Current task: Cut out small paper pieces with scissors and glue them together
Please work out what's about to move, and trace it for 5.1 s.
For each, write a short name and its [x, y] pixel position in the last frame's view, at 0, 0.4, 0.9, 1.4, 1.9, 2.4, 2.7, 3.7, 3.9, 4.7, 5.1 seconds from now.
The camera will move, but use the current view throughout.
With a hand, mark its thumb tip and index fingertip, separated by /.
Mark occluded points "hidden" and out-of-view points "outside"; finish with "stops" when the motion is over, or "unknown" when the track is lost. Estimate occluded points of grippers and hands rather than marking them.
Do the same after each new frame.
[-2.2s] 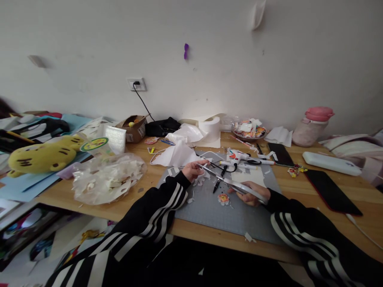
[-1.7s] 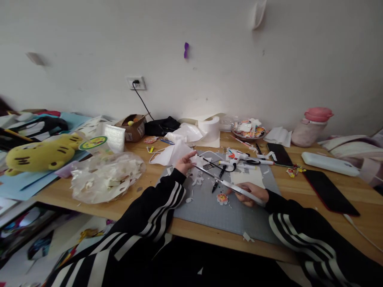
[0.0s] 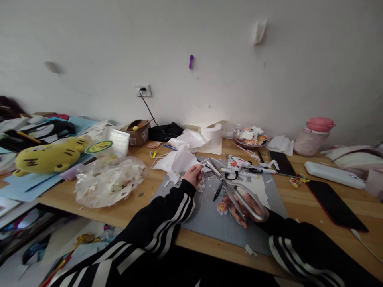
right hand: [243, 196]/[225, 202] [244, 200]/[223, 204] [247, 211]/[225, 206] [243, 217]/[226, 204] [241, 214]/[223, 202] [236, 215]/[221, 202] [236, 216]/[221, 203] [233, 216]/[220, 202] stops

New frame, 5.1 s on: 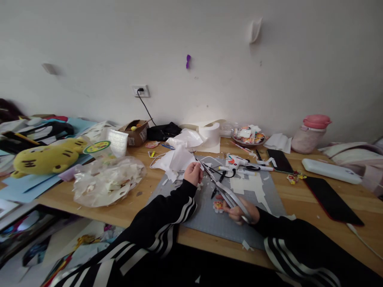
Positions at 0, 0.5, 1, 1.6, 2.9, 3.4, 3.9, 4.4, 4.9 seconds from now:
left hand: [203, 157]/[199, 167] [204, 158]/[199, 168] [205, 160]/[200, 168] [206, 160]/[200, 168] [208, 161]/[201, 169] [207, 162]/[202, 169] [210, 165]/[203, 170] [211, 166]/[203, 167] [206, 167]/[204, 162]
right hand: [229, 213]/[217, 199] [237, 204]/[217, 201] [231, 211]/[218, 200] [230, 212]/[219, 199] [229, 209]/[219, 200] [227, 206]/[218, 199] [230, 198]/[220, 198] [231, 197]/[220, 198] [236, 193]/[221, 197]

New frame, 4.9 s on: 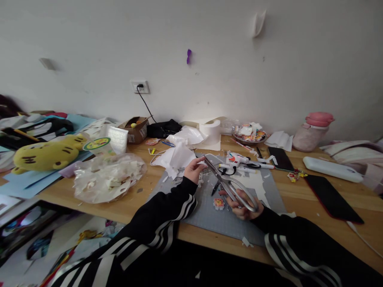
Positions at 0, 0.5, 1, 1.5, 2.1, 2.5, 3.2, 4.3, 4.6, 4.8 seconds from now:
left hand: [207, 164]/[204, 159] [205, 163]/[203, 159] [203, 160]/[200, 159] [204, 160]/[191, 156] [203, 157]/[194, 162] [201, 157]/[192, 161] [203, 157]/[193, 163] stops
right hand: [237, 191]/[222, 195] [236, 191]/[222, 195] [239, 189]/[222, 196] [238, 191]/[222, 196] [237, 192]/[220, 197] [237, 194]/[221, 198] [233, 200]/[220, 198] [232, 202]/[219, 198] stops

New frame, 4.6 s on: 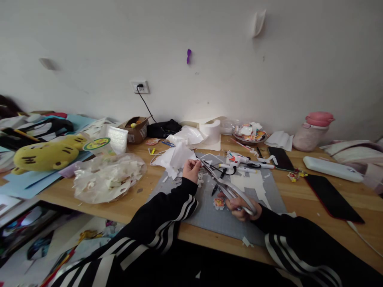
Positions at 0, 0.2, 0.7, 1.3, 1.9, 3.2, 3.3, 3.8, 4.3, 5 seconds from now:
right hand: [230, 201]/[219, 197] [230, 202]/[219, 198] [228, 204]/[218, 197] [227, 204]/[219, 198] [226, 203]/[219, 198] [233, 194]/[220, 198] [233, 195]/[219, 198] [228, 200]/[219, 197] stops

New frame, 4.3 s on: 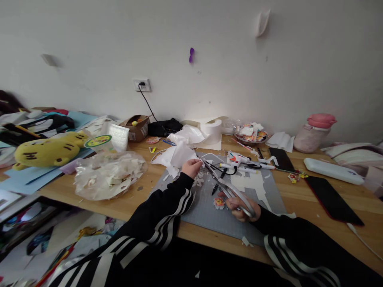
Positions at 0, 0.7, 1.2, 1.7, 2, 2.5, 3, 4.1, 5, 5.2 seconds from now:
right hand: [228, 200]/[219, 196] [230, 200]/[217, 197] [237, 197]/[218, 198] [231, 200]/[219, 197] [228, 201]/[219, 198] [227, 201]/[219, 197] [227, 202]/[219, 198] [229, 202]/[219, 198] [229, 198]/[218, 197] [227, 201]/[220, 198]

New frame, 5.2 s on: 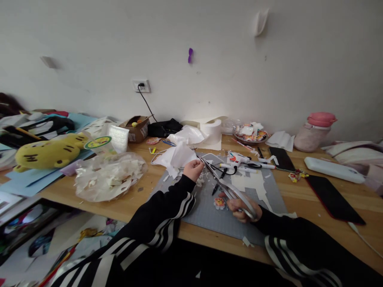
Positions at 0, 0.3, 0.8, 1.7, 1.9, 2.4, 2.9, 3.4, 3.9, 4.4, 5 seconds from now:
large silver scissors: [225, 187] [225, 187] [229, 184] [231, 178] stops
small white paper piece: [200, 161] [200, 161] [208, 168] [223, 184] [227, 187] [229, 187] stops
orange and pink paper cutout: [220, 203] [220, 203] [220, 203] [220, 203] [220, 203] [220, 203] [220, 201] [225, 195] [225, 194] [225, 194] [228, 197]
right hand: [227, 201]/[220, 198] [227, 201]/[221, 198] [228, 196]/[223, 193] [233, 188]/[231, 185] [229, 193]/[228, 192] [227, 191]/[228, 195] [228, 193]/[228, 194] [228, 188]/[231, 190] [226, 191]/[231, 192] [225, 193]/[232, 193] [227, 189]/[236, 190]

